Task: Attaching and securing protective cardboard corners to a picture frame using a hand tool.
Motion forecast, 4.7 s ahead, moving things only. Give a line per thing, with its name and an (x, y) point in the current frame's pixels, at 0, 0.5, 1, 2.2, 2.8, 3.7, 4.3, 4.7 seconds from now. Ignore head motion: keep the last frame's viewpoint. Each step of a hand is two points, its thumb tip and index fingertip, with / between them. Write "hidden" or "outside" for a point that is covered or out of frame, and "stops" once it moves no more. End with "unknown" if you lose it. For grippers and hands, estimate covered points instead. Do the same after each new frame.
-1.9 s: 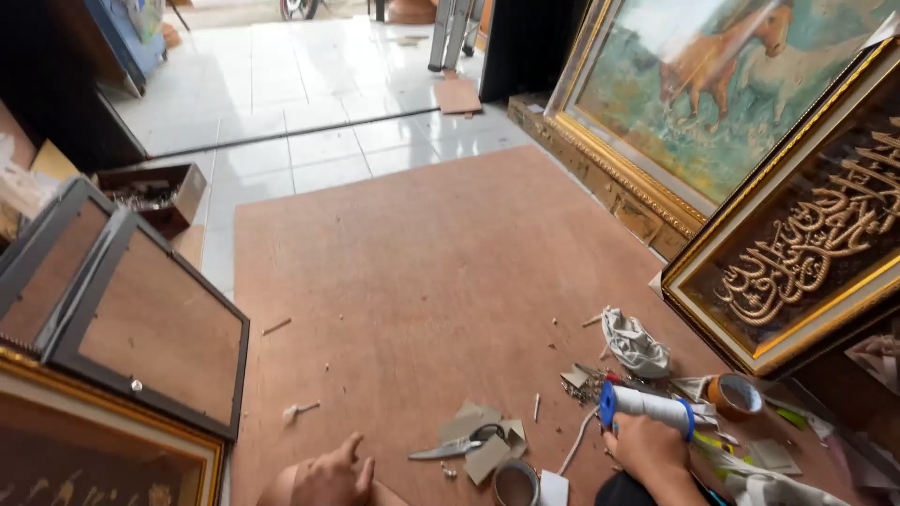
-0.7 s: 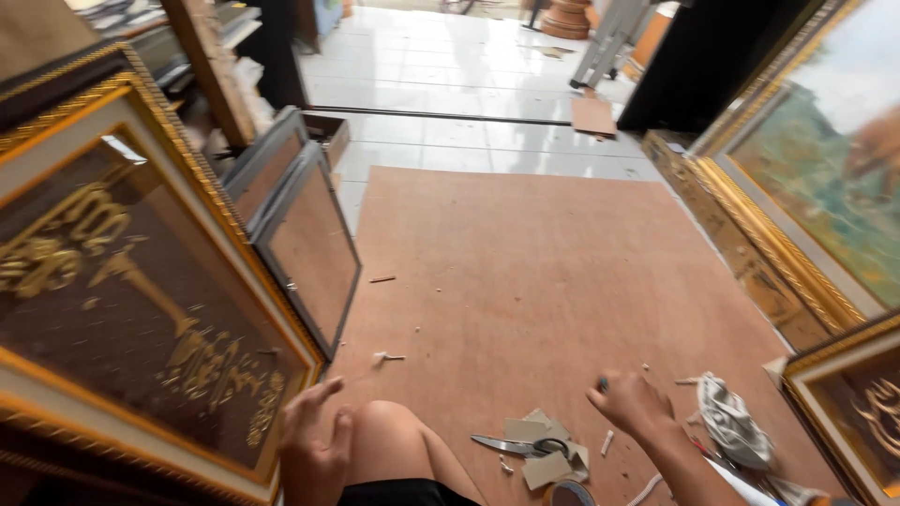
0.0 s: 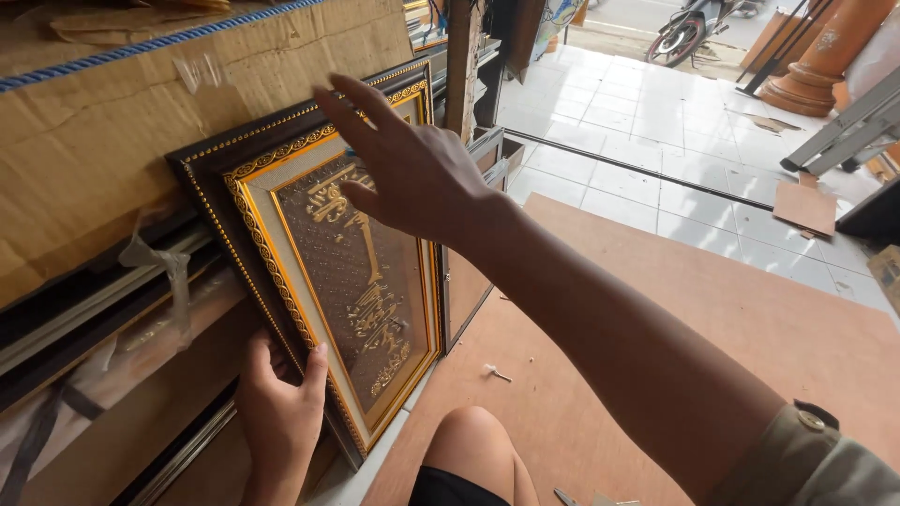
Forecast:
black and gold calligraphy picture frame: (352, 274) (356, 289) (334, 293) (748, 354) (702, 372) (654, 367) (656, 365) (646, 358)
metal stapler with blue tips: (582, 357) (322, 146) (310, 154) outside outside outside outside outside
left hand: (319, 353)/(287, 334) (350, 367)/(299, 350) (331, 383)/(320, 383) (821, 348)/(859, 328) (823, 400)/(847, 406) (832, 411)/(794, 395) (840, 428)/(789, 406) (806, 420)/(765, 390)
right hand: (356, 188)/(324, 85) (318, 206)/(279, 132) (306, 213)/(254, 137) outside outside outside outside outside

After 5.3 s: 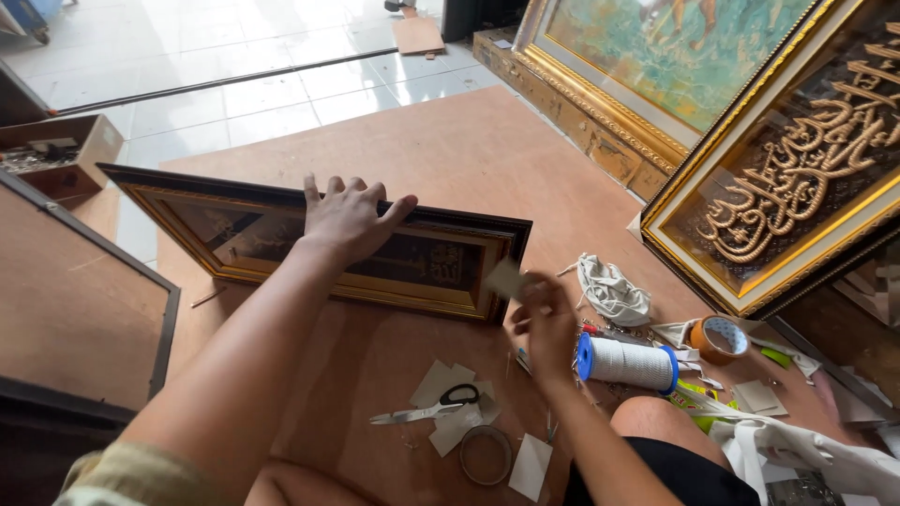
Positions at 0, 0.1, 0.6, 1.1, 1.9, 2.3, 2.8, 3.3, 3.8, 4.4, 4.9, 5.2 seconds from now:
black and gold calligraphy picture frame: (337, 246) (328, 245) (338, 240) (344, 240) (341, 238) (340, 236) (339, 237) (337, 235) (333, 237) (323, 243) (298, 278) (299, 287)
metal stapler with blue tips: (530, 370) (530, 370) (530, 370) (530, 370) (530, 370) (530, 370) (530, 370) (530, 370) (530, 370) (561, 286) (522, 331) (508, 351)
grey cardboard corner piece: (506, 280) (556, 240) (522, 229) (519, 226) (512, 220) (514, 215) (514, 216) (516, 216) (520, 223) (508, 272) (490, 345) (486, 369)
left hand: (412, 197)/(381, 210) (416, 206)/(406, 212) (506, 263)/(500, 225) (514, 239)/(499, 227) (510, 230)/(495, 223) (509, 226)/(498, 223) (513, 225)/(504, 219) (516, 223)/(508, 225) (521, 227)/(495, 239) (506, 279)/(488, 277) (490, 355)/(486, 338) (483, 374)/(487, 348)
right hand: (531, 292)/(527, 279) (572, 250)/(584, 234) (535, 242)/(551, 236) (530, 237)/(556, 237) (494, 280)/(528, 226) (504, 274)/(533, 225) (515, 253)/(531, 229) (518, 238)/(536, 232) (511, 344)/(532, 326) (547, 293)/(552, 277) (501, 364)/(510, 318) (505, 370)/(500, 330)

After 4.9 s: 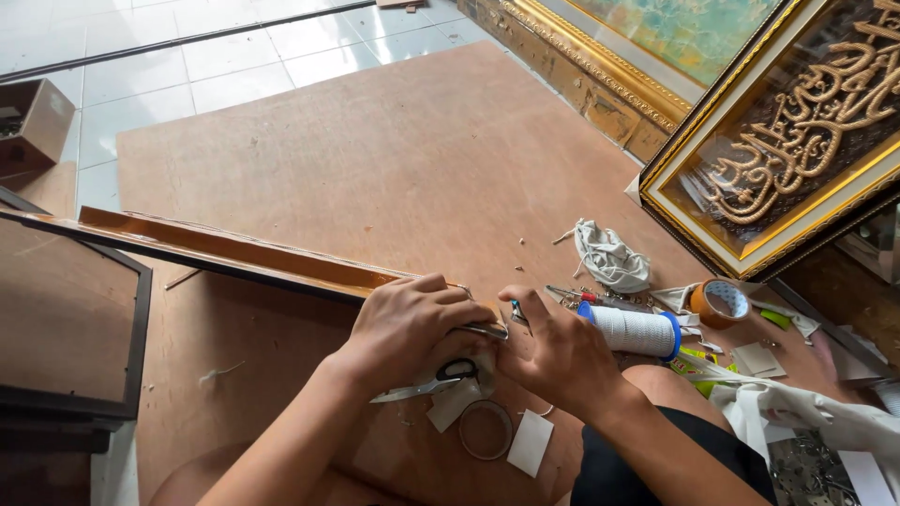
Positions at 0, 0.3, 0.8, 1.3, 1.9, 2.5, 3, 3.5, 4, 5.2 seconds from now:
black and gold calligraphy picture frame: (267, 264) (269, 274) (268, 280) (266, 280) (266, 280) (261, 270) (297, 223) (310, 209) (322, 202) (311, 204)
metal stapler with blue tips: (519, 313) (505, 337) (498, 350) (511, 336) (493, 347) (503, 332) (567, 258) (568, 202) (562, 218) (540, 212)
grey cardboard corner piece: (485, 330) (481, 355) (481, 364) (481, 364) (480, 366) (476, 352) (507, 247) (514, 211) (519, 198) (505, 207)
left hand: (486, 341)/(480, 322) (477, 361)/(481, 332) (473, 367)/(481, 336) (471, 374)/(479, 344) (471, 373)/(472, 342) (466, 361)/(466, 337) (500, 244)/(493, 232) (503, 200)/(498, 203) (517, 181)/(509, 190) (497, 208)/(493, 192)
right hand: (497, 347)/(505, 298) (501, 353)/(494, 312) (479, 374)/(490, 328) (497, 380)/(497, 309) (465, 375)/(480, 326) (486, 362)/(482, 312) (534, 258)/(530, 245) (537, 209)/(540, 210) (539, 213)/(554, 181) (505, 213)/(514, 210)

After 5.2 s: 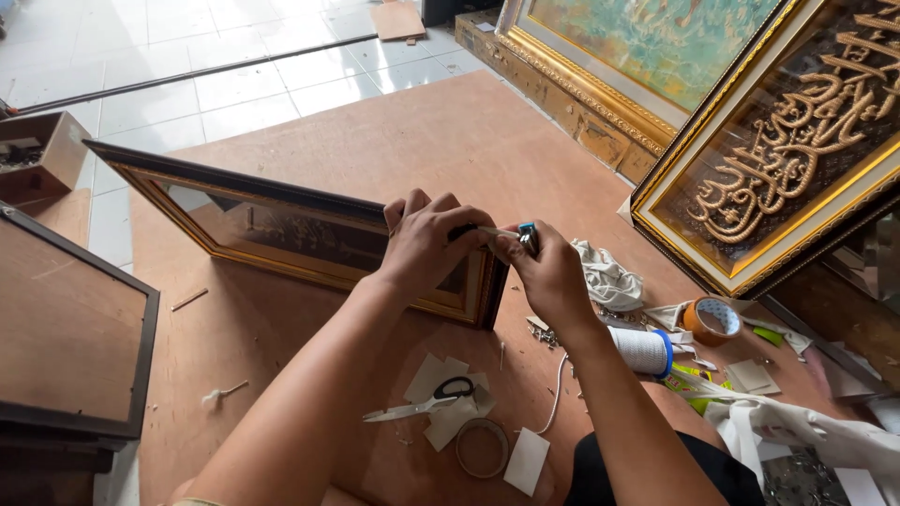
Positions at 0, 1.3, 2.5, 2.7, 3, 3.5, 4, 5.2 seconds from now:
black and gold calligraphy picture frame: (309, 236) (278, 290) (275, 288) (272, 285) (273, 282) (269, 280) (300, 258) (440, 235)
metal stapler with blue tips: (529, 240) (480, 356) (463, 349) (461, 348) (460, 347) (460, 346) (531, 307) (520, 312)
grey cardboard corner piece: (495, 236) (472, 371) (466, 366) (464, 366) (463, 361) (463, 356) (498, 298) (607, 108)
left hand: (487, 237)/(484, 222) (455, 372)/(467, 352) (452, 370)/(437, 345) (453, 370)/(438, 340) (455, 361)/(455, 316) (457, 357)/(453, 317) (435, 305)/(423, 247) (444, 212)/(447, 179)
right hand: (494, 241)/(504, 239) (478, 384)/(455, 337) (455, 385)/(437, 334) (459, 378)/(436, 334) (455, 365)/(443, 334) (456, 363)/(444, 337) (478, 313)/(494, 297) (493, 316)/(505, 307)

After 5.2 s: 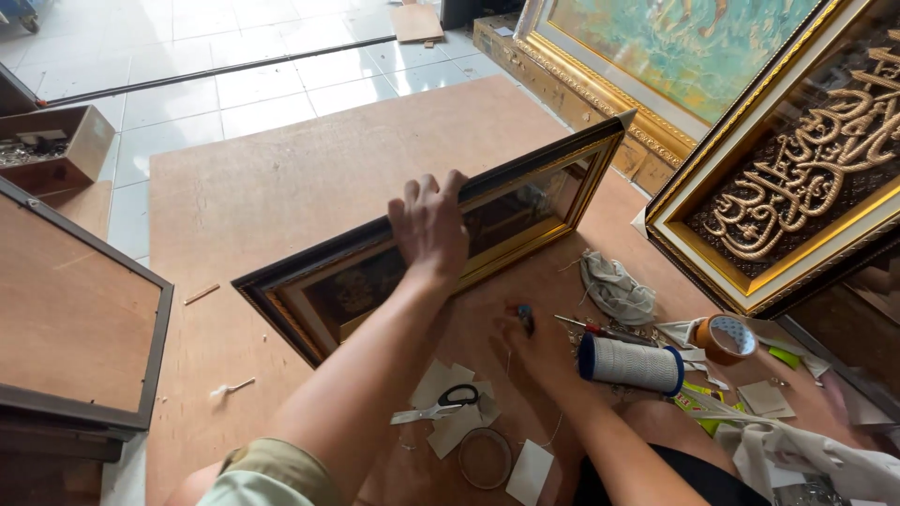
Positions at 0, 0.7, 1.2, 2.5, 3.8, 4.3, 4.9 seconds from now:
black and gold calligraphy picture frame: (450, 239) (443, 248) (459, 258) (459, 243) (473, 254) (480, 291) (471, 300)
metal stapler with blue tips: (526, 320) (448, 365) (450, 321) (377, 316) (433, 294) (552, 364) (547, 350)
grey cardboard corner piece: (626, 119) (597, 113) (586, 116) (566, 113) (562, 140) (582, 167) (575, 176)
grey cardboard corner piece: hidden (428, 383) (376, 339) (328, 317) (395, 359) (431, 405) (435, 425)
left hand: (455, 216)/(460, 182) (312, 285)/(306, 254) (358, 318)/(350, 287) (350, 318)/(340, 308) (396, 380)/(382, 354) (426, 425)/(420, 391) (432, 437)/(427, 405)
right hand: (499, 323)/(511, 314) (441, 384)/(446, 357) (402, 332)/(406, 311) (356, 295)/(338, 292) (434, 314)/(429, 302) (473, 402)/(426, 352) (469, 397)/(446, 370)

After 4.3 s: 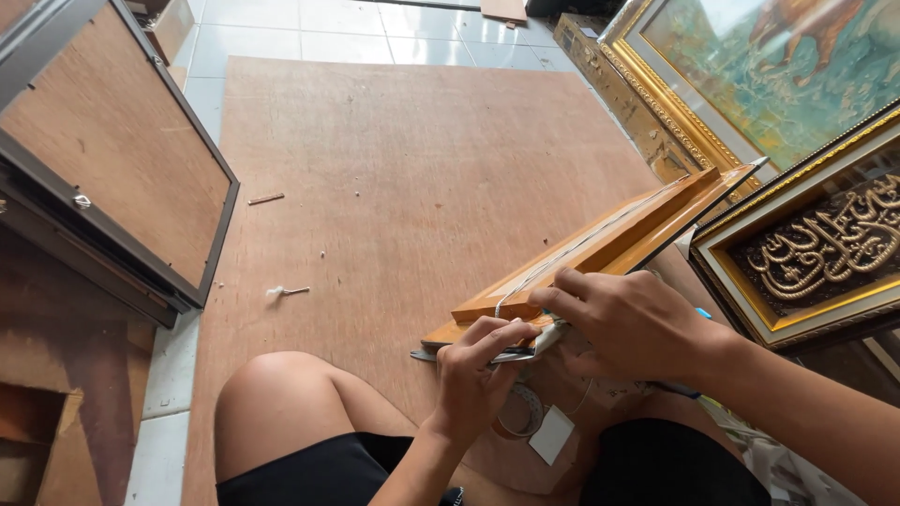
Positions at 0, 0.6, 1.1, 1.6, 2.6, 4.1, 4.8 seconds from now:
black and gold calligraphy picture frame: (612, 253) (597, 260) (595, 264) (593, 265) (585, 202) (623, 216) (654, 230)
metal stapler with blue tips: (661, 330) (654, 319) (649, 328) (641, 317) (559, 194) (483, 229) (502, 268)
grey cardboard corner piece: (758, 163) (746, 170) (743, 176) (739, 180) (719, 104) (783, 134) (813, 165)
grey cardboard corner piece: (537, 342) (535, 360) (539, 362) (531, 372) (464, 239) (480, 244) (506, 287)
left hand: (524, 359)/(534, 326) (525, 371)/(536, 340) (530, 378)/(541, 346) (532, 378)/(530, 357) (460, 251)/(458, 240) (467, 227)/(457, 225) (492, 304)/(490, 286)
right hand: (568, 350)/(542, 296) (562, 346)/(549, 318) (571, 360)/(535, 315) (557, 360)/(538, 339) (464, 193)/(460, 194) (470, 259)/(459, 233) (499, 308)/(503, 280)

